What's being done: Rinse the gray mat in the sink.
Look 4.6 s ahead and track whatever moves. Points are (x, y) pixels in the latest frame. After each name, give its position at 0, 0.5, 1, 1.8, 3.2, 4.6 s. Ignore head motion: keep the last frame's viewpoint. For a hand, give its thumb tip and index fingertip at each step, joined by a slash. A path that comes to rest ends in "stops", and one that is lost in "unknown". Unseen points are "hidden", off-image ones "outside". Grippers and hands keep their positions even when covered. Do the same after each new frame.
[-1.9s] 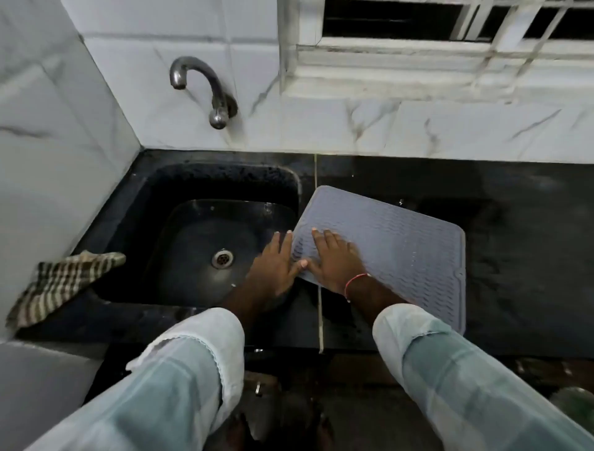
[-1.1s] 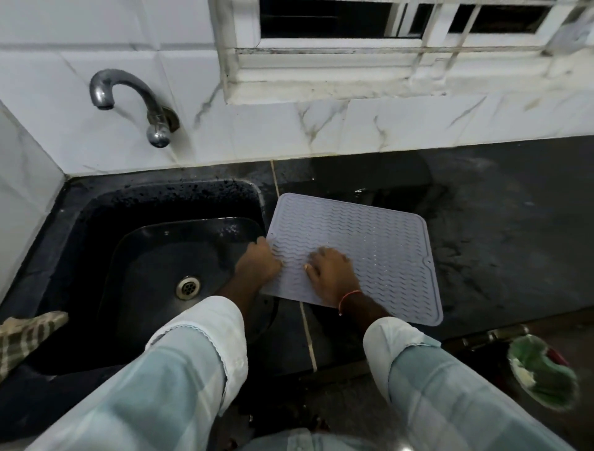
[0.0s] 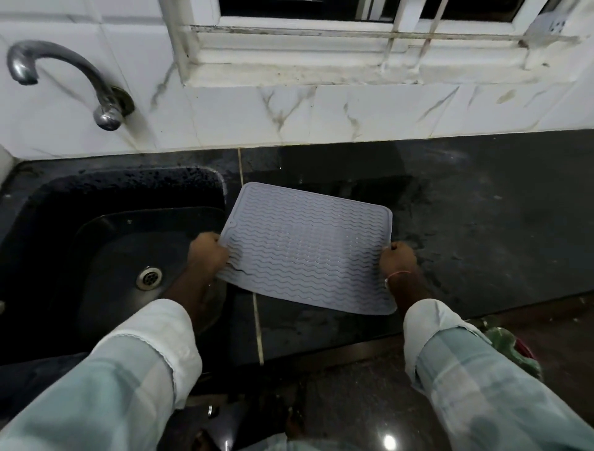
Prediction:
gray ribbed silicone mat: (311, 245) (299, 250) (302, 249) (261, 248) (202, 187) (133, 179)
left hand: (222, 245)/(223, 244) (213, 267)/(217, 269) (226, 229)/(220, 233) (186, 248)/(181, 258) (135, 119)/(123, 113) (32, 101)/(42, 108)
right hand: (388, 246)/(386, 250) (366, 235)/(365, 237) (370, 221)/(370, 229) (316, 192)/(312, 193) (183, 119)/(174, 111) (172, 136)/(181, 145)

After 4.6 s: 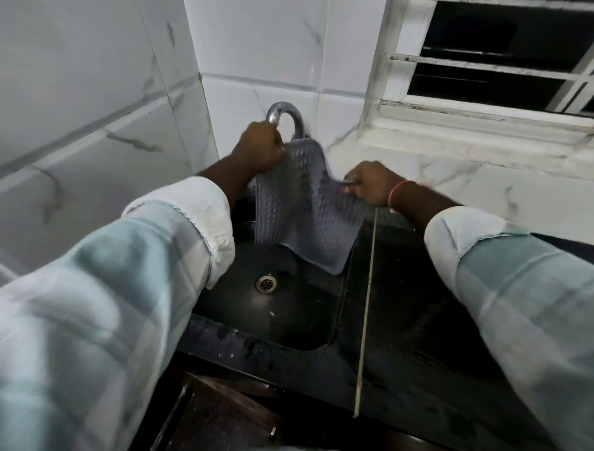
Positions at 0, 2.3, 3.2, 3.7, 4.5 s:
gray ribbed silicone mat: (306, 206) (310, 227) (284, 226) (312, 226) (424, 301)
left hand: (277, 142)/(277, 146) (277, 162)/(270, 171) (269, 157)/(272, 162) (285, 156)/(284, 159) (361, 259)/(333, 258)
right hand: (352, 184)/(354, 192) (346, 190)/(346, 194) (347, 184)/(347, 189) (371, 207)/(365, 207) (532, 370)/(527, 369)

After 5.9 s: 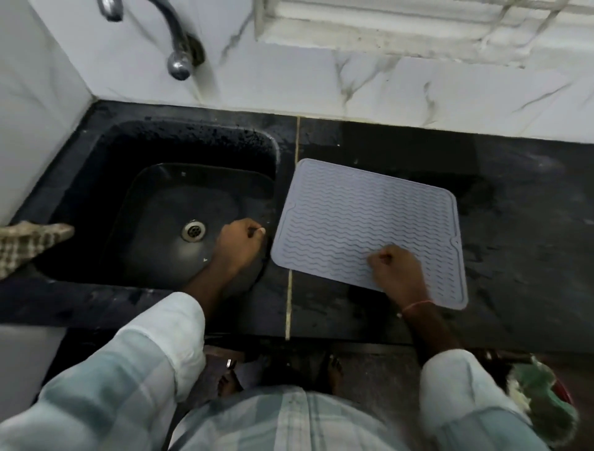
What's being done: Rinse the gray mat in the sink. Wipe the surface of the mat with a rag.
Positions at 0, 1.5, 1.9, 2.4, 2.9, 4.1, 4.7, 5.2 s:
beige checkered rag: (28, 244) (18, 244) (241, 229) (435, 244) (322, 221) (422, 266) (390, 258) (303, 228)
left hand: (261, 229)/(262, 230) (36, 204)/(32, 193) (236, 196)/(231, 191) (318, 247)/(310, 220) (312, 247)/(309, 226) (311, 260)/(312, 221) (306, 262)/(310, 221) (295, 261)/(298, 218)
right hand: (367, 254)/(374, 265) (75, 251)/(79, 249) (257, 215)/(249, 208) (428, 232)/(427, 238) (313, 231)/(313, 231) (431, 262)/(434, 258) (400, 257)/(400, 249) (302, 228)/(297, 230)

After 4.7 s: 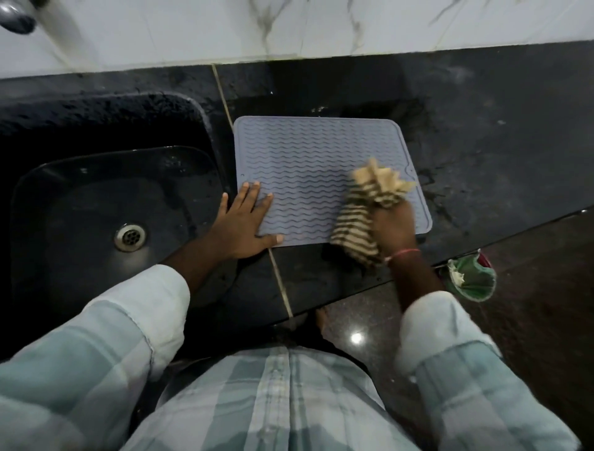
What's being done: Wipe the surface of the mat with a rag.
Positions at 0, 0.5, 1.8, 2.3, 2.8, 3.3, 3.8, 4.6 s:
beige checkered rag: (368, 206) (271, 202) (266, 172) (327, 170) (329, 178) (235, 171) (227, 204) (246, 229)
left hand: (283, 236)/(270, 190) (272, 239)/(256, 190) (279, 217)/(263, 186) (279, 214)/(260, 182) (264, 207)/(235, 183) (243, 217)/(224, 203) (238, 220)/(227, 210) (208, 221)/(196, 214)
right hand: (374, 201)/(370, 193) (267, 201)/(261, 205) (258, 185)/(257, 184) (314, 178)/(314, 177) (331, 164)/(329, 164) (242, 174)/(239, 174) (240, 213)/(240, 209) (240, 215)/(239, 219)

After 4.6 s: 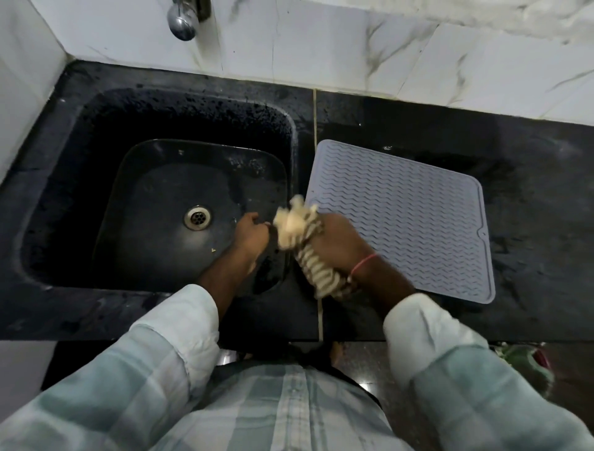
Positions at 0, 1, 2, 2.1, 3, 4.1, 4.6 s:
beige checkered rag: (304, 242) (344, 223) (389, 228) (436, 235) (380, 191) (297, 197) (328, 197)
left hand: (270, 224)/(260, 214) (311, 238)/(302, 232) (313, 245)/(303, 233) (316, 241)/(304, 231) (307, 230)/(304, 207) (283, 204)/(277, 203) (270, 192)/(274, 208)
right hand: (304, 227)/(300, 231) (337, 242)/(342, 233) (392, 231)/(389, 219) (433, 237)/(436, 217) (370, 205)/(373, 201) (309, 208)/(308, 199) (320, 182)/(321, 189)

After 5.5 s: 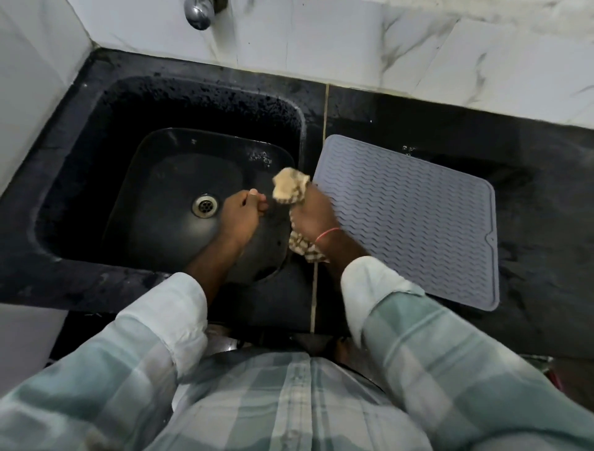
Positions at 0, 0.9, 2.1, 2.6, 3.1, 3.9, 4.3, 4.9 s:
beige checkered rag: (293, 197) (380, 214) (319, 166) (321, 172) (288, 206) (425, 254) (395, 224) (460, 234)
left hand: (253, 189)/(266, 200) (309, 237)/(292, 218) (314, 242)/(313, 209) (305, 238)/(307, 206) (279, 191)/(281, 179) (357, 217)/(345, 195) (354, 217)/(343, 195) (348, 206)/(342, 195)
right hand: (294, 200)/(293, 186) (385, 200)/(384, 195) (318, 173)/(319, 168) (318, 181)/(320, 177) (298, 226)/(296, 218) (426, 274)/(432, 252) (397, 225)/(395, 212) (465, 230)/(471, 216)

